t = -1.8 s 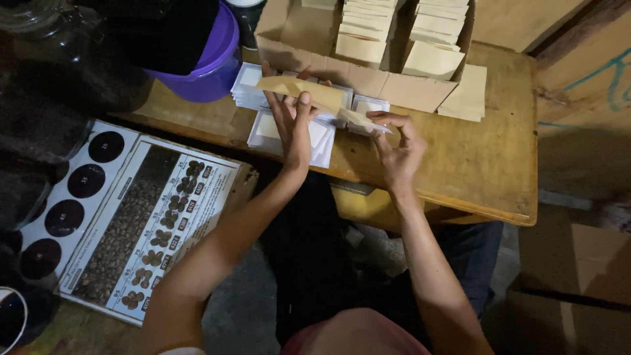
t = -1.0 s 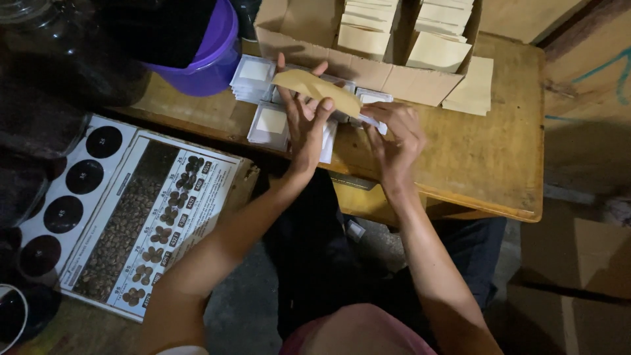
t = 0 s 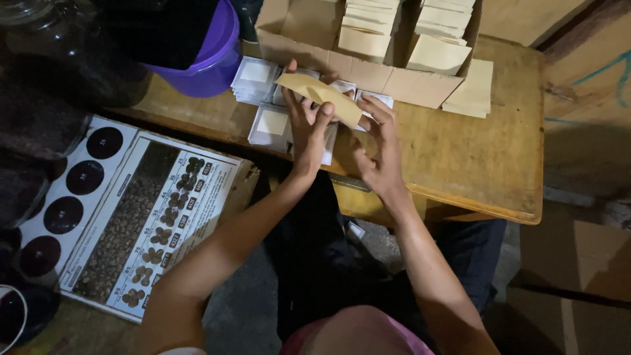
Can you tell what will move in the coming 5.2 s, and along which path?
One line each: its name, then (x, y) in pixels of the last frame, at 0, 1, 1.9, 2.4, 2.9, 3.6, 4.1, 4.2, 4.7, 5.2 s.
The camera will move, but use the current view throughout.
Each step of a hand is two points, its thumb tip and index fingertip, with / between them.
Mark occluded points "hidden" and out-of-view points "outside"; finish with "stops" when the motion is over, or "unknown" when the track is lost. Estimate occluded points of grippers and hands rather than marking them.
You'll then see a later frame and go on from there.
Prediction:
tan paper envelope: (320, 98) (384, 124) (392, 100) (393, 103) (399, 113) outside outside outside outside outside
left hand: (336, 99)/(284, 64) (373, 119)/(368, 114) (377, 133)/(374, 118) (383, 144)/(377, 112) (380, 111)/(379, 105) outside outside outside outside outside
right hand: (355, 138)/(361, 100) (392, 111)/(400, 108) (404, 116)/(413, 105) (422, 114)/(413, 112) (429, 92)/(433, 84) outside outside outside outside outside

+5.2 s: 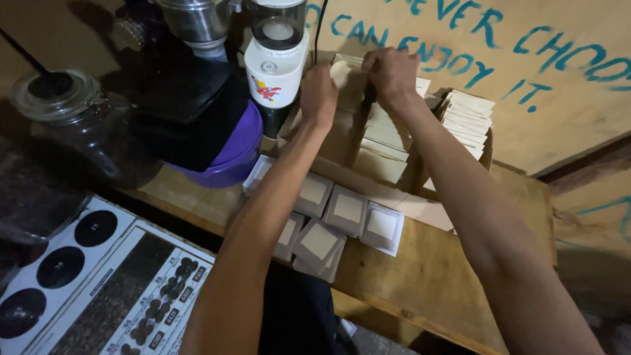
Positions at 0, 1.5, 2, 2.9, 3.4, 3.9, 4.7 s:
tan paper envelope: (346, 81) (361, 113) stops
tan paper envelope: (496, 250) (496, 250) (506, 227) (555, 286) (427, 294) (411, 294) (410, 298)
left hand: (327, 80)/(331, 73) (403, 139)/(412, 111) (429, 212)/(443, 194) (435, 301)/(433, 272) (408, 296)/(382, 312) (394, 284)/(369, 298) (392, 283)/(372, 289)
right hand: (372, 73)/(367, 73) (554, 187)/(561, 186) (495, 224)/(522, 226) (525, 277)/(536, 277) (447, 278)/(452, 268) (433, 285)/(449, 263) (422, 284)/(434, 273)

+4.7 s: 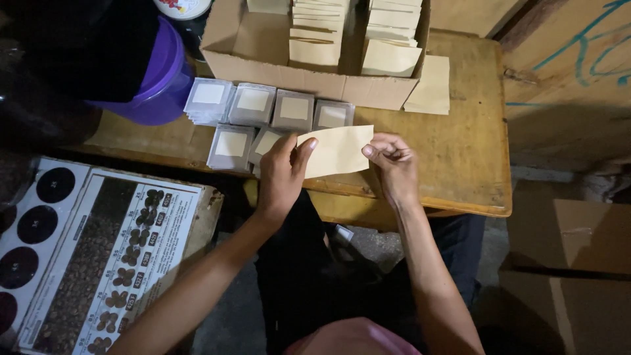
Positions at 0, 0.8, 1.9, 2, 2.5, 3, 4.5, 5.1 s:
tan paper envelope: (336, 151) (341, 155) (348, 149) (347, 149) (350, 154) (358, 140) (261, 127) (252, 131)
left hand: (315, 140)/(303, 155) (334, 160)/(324, 154) (318, 146)/(315, 148) (317, 146)/(317, 148) (324, 155)/(317, 149) (325, 161)/(318, 145) (275, 136)/(220, 121) (259, 136)/(205, 122)
right hand: (359, 147)/(370, 135) (361, 150)/(369, 157) (377, 144)/(370, 152) (380, 144)/(371, 149) (384, 146)/(376, 153) (391, 140)/(381, 144) (356, 138)/(359, 130) (333, 136)/(355, 134)

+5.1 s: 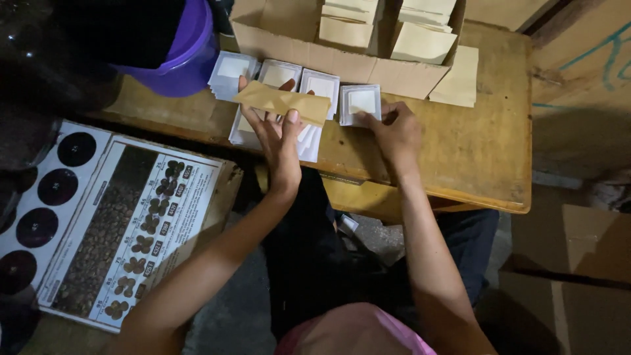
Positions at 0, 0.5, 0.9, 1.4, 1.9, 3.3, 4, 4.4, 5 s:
tan paper envelope: (283, 102) (285, 103) (316, 112) (328, 117) (332, 120) (394, 127) (390, 130) (414, 118) (397, 128)
white drip coffee sachet: (361, 104) (388, 114) (408, 130) (383, 137) (375, 138) hidden hidden hidden hidden
left hand: (293, 106)/(236, 90) (293, 104)/(246, 89) (310, 105)/(278, 102) (323, 108)/(285, 97) (328, 110)/(287, 98) (375, 135)/(365, 120) (377, 142)/(371, 139) (395, 157)/(375, 136) (382, 125)/(376, 120)
right hand: (358, 116)/(380, 116) (389, 126)/(399, 119) (412, 140)/(425, 135) (375, 138)/(384, 134) (369, 139)/(373, 126) (432, 103)/(432, 98) (394, 113)/(398, 123) (436, 88)/(424, 93) (410, 108)/(420, 102)

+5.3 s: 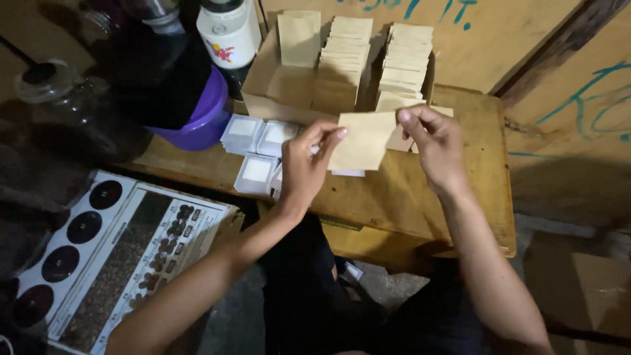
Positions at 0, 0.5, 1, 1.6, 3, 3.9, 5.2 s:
tan paper envelope: (363, 140) (324, 70) (287, 12) (289, 34) (301, 54) stops
tan paper envelope: (444, 111) (444, 111) (444, 111) (444, 111) hidden (432, 132) (390, 159)
left hand: (345, 130)/(344, 132) (299, 55)/(295, 52) outside (275, 43)/(265, 17) (296, 41)/(294, 34) (379, 108)/(390, 98) (368, 161)/(361, 165)
right hand: (398, 116)/(396, 122) (350, 60)/(355, 47) outside (315, 17)/(307, 13) outside (434, 136)/(454, 141) (418, 158)/(423, 151)

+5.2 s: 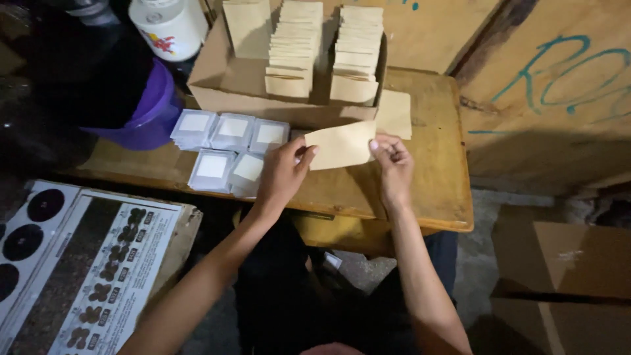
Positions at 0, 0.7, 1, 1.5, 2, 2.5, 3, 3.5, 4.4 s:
tan paper envelope: (341, 145) (321, 156) (318, 158) (315, 159) (317, 158) (317, 163) (321, 152) (305, 147) (257, 144)
left hand: (317, 148)/(311, 152) (293, 157)/(280, 155) (290, 155)/(278, 157) (298, 163)/(281, 161) (299, 165)/(283, 163) (286, 158)/(283, 162) (291, 163)/(284, 154) (282, 162)/(252, 129) (262, 153)/(216, 125)
right hand: (371, 142)/(377, 134) (344, 156)/(361, 152) (340, 159)/(350, 147) (330, 161)/(334, 158) (335, 165)/(331, 160) (339, 155)/(331, 162) (345, 153)/(335, 153) (318, 180)/(314, 159) (297, 178)/(290, 167)

